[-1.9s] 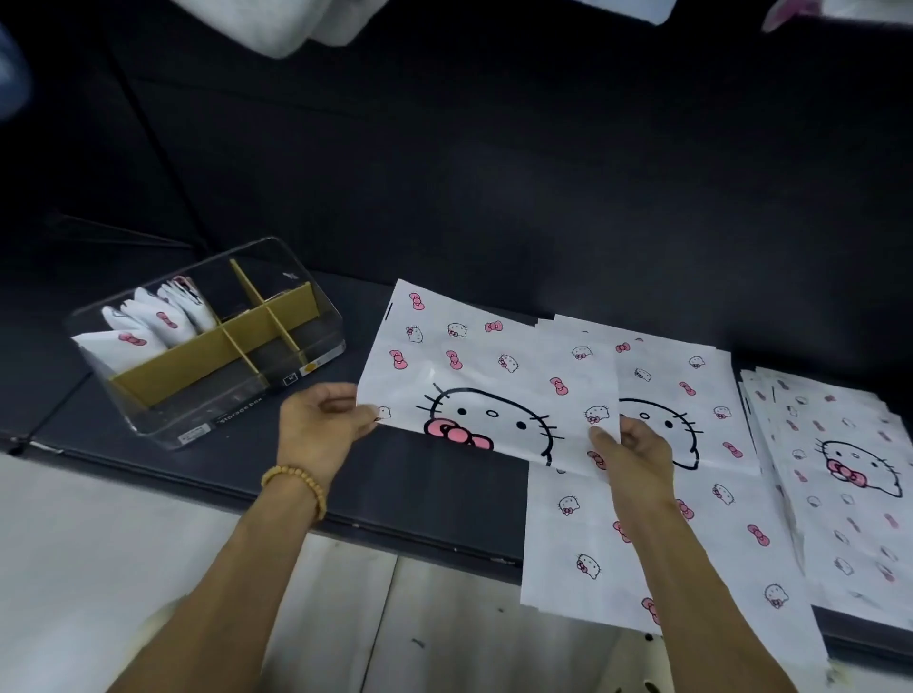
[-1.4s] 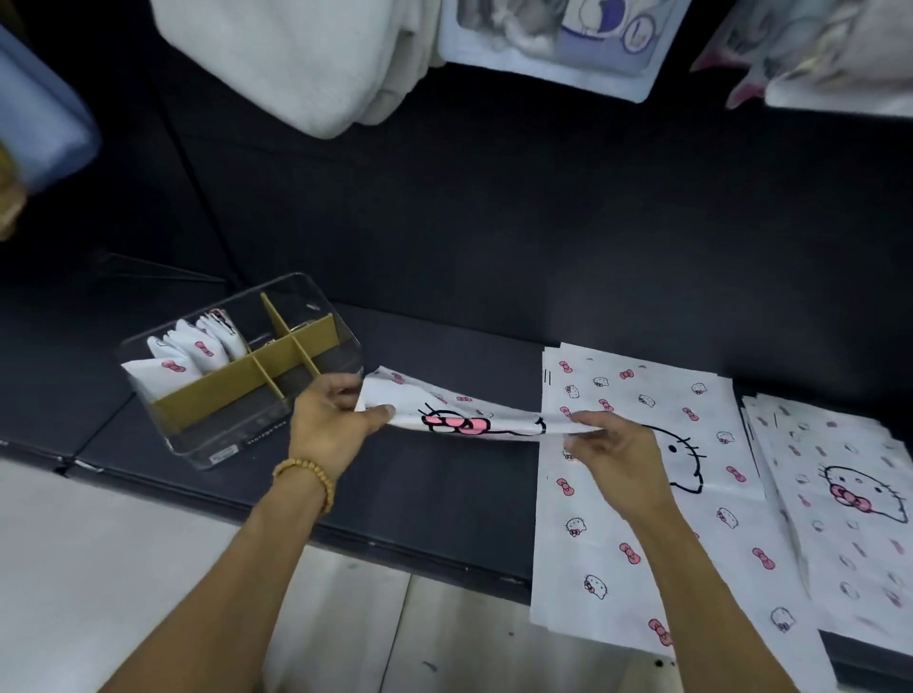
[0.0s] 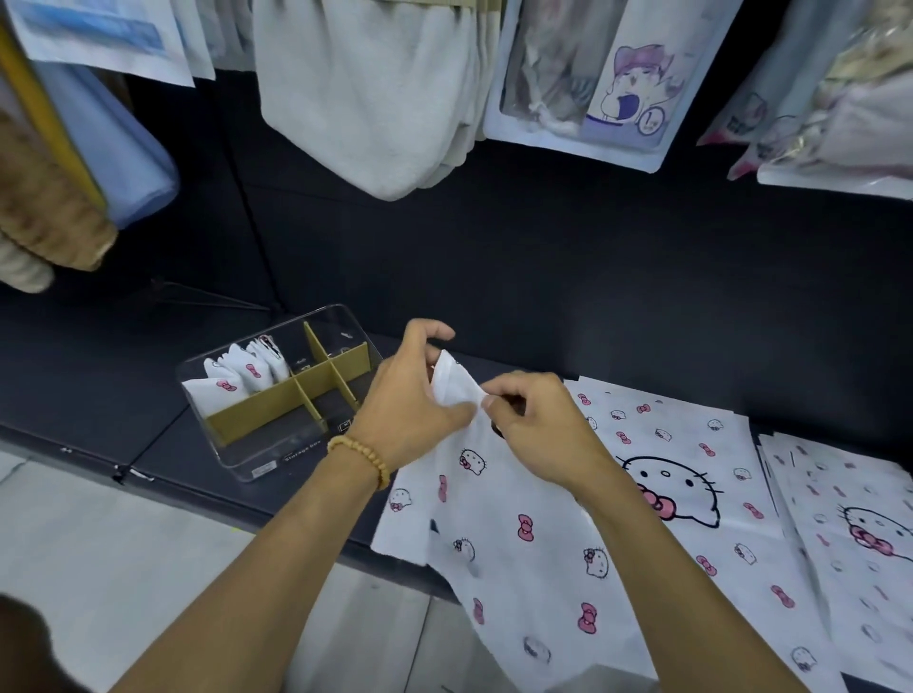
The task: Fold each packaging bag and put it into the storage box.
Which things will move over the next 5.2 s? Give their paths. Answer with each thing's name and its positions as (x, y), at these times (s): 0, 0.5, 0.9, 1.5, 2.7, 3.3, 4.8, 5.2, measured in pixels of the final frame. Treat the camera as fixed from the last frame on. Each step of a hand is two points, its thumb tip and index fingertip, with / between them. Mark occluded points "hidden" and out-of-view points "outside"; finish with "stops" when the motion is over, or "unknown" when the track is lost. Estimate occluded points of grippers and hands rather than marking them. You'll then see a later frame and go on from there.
white Hello Kitty packaging bag: (506, 529) (490, 521) (485, 516) (479, 498) (456, 469) (451, 473) (442, 465) (447, 481)
left hand: (467, 401)/(450, 333) (444, 353)/(451, 352) (436, 385)/(440, 379) (422, 399)/(431, 361) (388, 534)/(385, 514) (420, 522)/(409, 479) (396, 527)/(410, 504) (362, 490)/(360, 503)
right hand: (492, 397)/(471, 408) (501, 393)/(487, 414) (497, 414)/(475, 423) (482, 407)/(474, 423) (544, 510)/(516, 484) (447, 501)/(457, 461) (477, 509)/(483, 500) (533, 477)/(532, 486)

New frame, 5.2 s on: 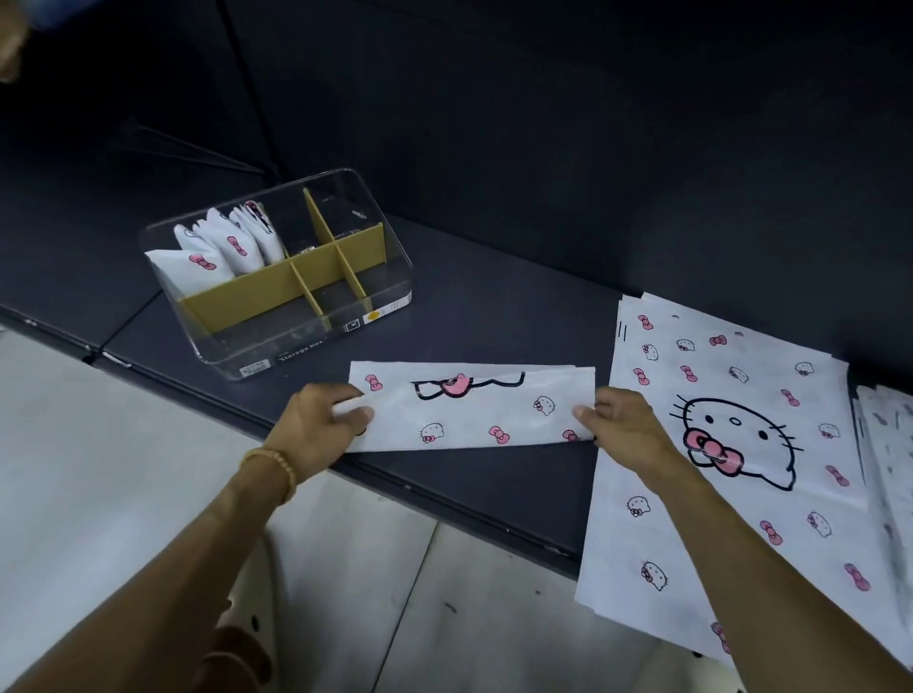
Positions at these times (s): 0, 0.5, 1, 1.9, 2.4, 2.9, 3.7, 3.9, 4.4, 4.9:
white Hello Kitty packaging bag: (471, 406) (475, 413) (468, 414) (445, 416) (428, 416) (431, 415) (435, 406) (436, 415) (438, 409) (435, 391)
left hand: (369, 406)/(365, 422) (377, 416)/(397, 372) (425, 433)/(411, 380) (400, 518)/(379, 441) (400, 466)/(382, 433) (417, 451)/(398, 460) (429, 452)/(430, 397) (427, 460)/(424, 395) (436, 460)/(445, 417) (424, 420)/(421, 410)
right hand: (575, 411)/(573, 420) (576, 400)/(579, 419) (429, 425)/(429, 383) (467, 458)/(470, 418) (467, 449)/(466, 465) (474, 429)/(478, 420) (439, 449)/(442, 399) (458, 444)/(456, 394) (467, 470)/(463, 454) (464, 419)/(468, 417)

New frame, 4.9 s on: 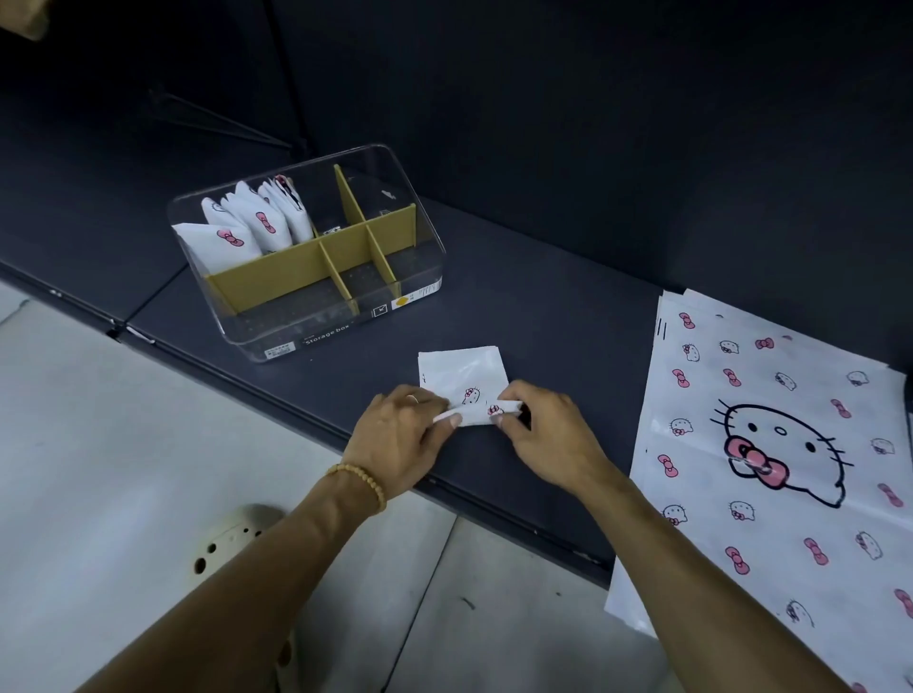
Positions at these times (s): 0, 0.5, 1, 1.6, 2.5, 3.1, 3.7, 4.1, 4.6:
white Hello Kitty packaging bag: (465, 384) (458, 390) (458, 387) (448, 387) (456, 387) (392, 364) (206, 231) (204, 226) (209, 236)
left hand: (453, 413)/(449, 403) (424, 376)/(411, 394) (442, 404)/(452, 373) (432, 403)/(429, 356) (431, 407)/(424, 360) (372, 376)/(389, 355) (146, 307)/(153, 307) (160, 313)/(159, 312) (195, 346)/(190, 340)
right hand: (494, 414)/(499, 413) (489, 367)/(493, 365) (481, 354)/(489, 355) (450, 412)/(449, 365) (481, 386)/(480, 401) (426, 342)/(415, 356) (235, 227)/(237, 240) (246, 223)/(238, 231) (220, 206)/(243, 215)

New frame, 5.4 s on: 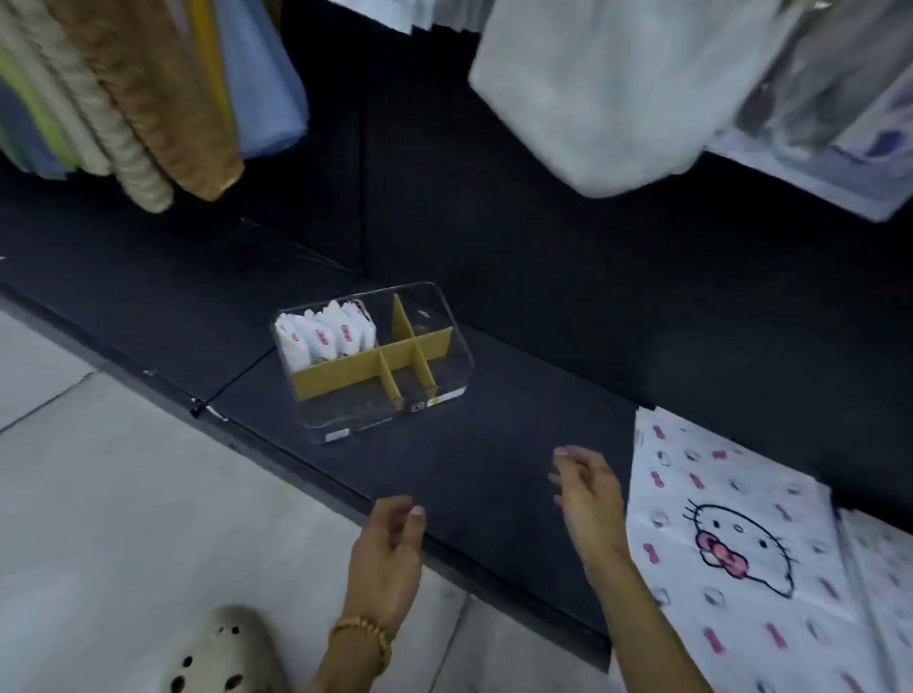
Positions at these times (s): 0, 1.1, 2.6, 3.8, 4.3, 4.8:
white Hello Kitty packaging bag: (742, 569) (789, 609) (599, 516) (579, 513) (570, 519) (559, 522)
left hand: (417, 504)/(420, 499) (686, 691)/(683, 631) (481, 475)/(487, 476) (535, 546)/(532, 495) (528, 548)/(527, 519) (495, 555)/(511, 524)
right hand: (559, 451)/(555, 448) outside (683, 513)/(691, 534) (575, 597)/(601, 571) (651, 601)/(672, 594) (589, 557)/(622, 519)

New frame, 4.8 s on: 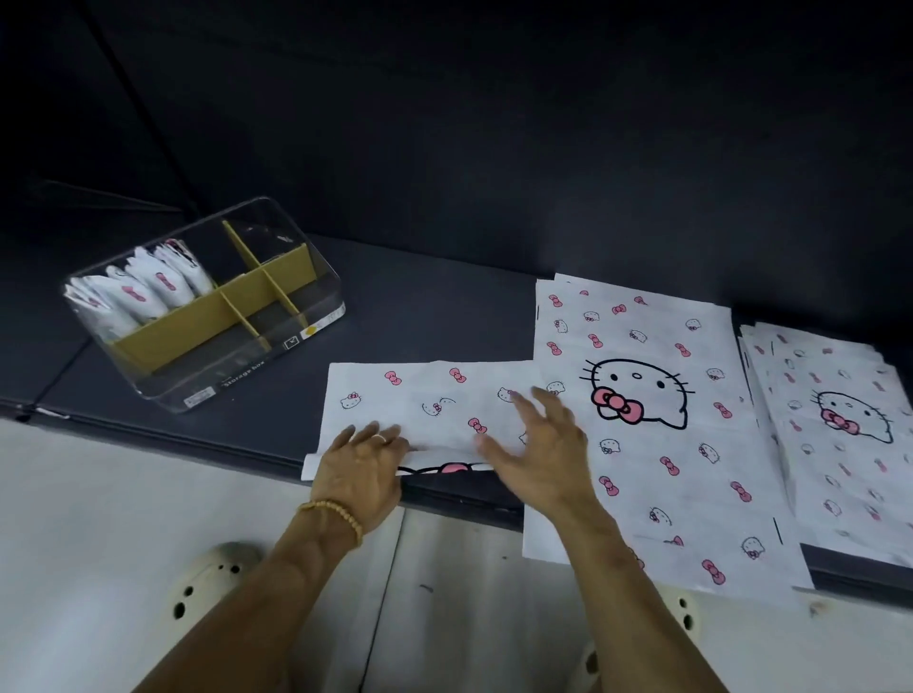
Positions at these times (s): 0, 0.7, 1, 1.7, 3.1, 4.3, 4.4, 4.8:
white Hello Kitty packaging bag: (435, 417) (413, 412) (415, 411) (414, 407) (391, 418) (379, 423) (378, 424) (368, 437)
left hand: (392, 467)/(408, 433) (321, 407)/(317, 425) (312, 401)/(297, 406) (355, 418)/(335, 380) (295, 502)/(327, 466) (358, 460)/(346, 481) (360, 465)/(345, 478) (355, 451)/(335, 415)
right hand: (477, 441)/(512, 394) (521, 399)/(528, 416) (519, 388)/(523, 397) (506, 396)/(517, 376) (399, 481)/(395, 443) (424, 407)/(428, 430) (420, 404)/(430, 429) (404, 408)/(419, 418)

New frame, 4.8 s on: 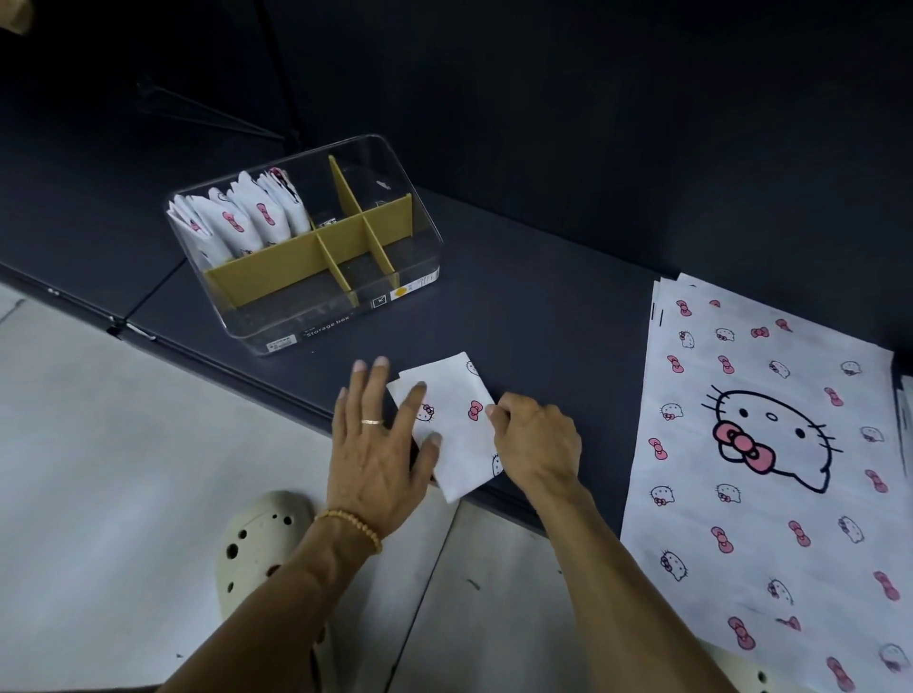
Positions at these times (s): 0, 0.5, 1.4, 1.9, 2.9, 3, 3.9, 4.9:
white Hello Kitty packaging bag: (449, 421) (449, 410) (456, 407) (461, 418) (451, 407) (453, 408) (461, 408) (423, 378)
left hand: (437, 435)/(419, 391) (465, 455)/(453, 399) (473, 463)/(446, 412) (453, 474)/(459, 415) (422, 408)/(403, 397) (420, 425)/(415, 394) (429, 430)/(429, 394) (399, 382)/(400, 385)
right hand: (492, 398)/(504, 411) (505, 372)/(511, 377) (517, 410)/(523, 403) (520, 445)/(526, 437) (489, 392)/(490, 402) (492, 394)/(496, 401) (500, 426)/(508, 382) (455, 362)/(449, 379)

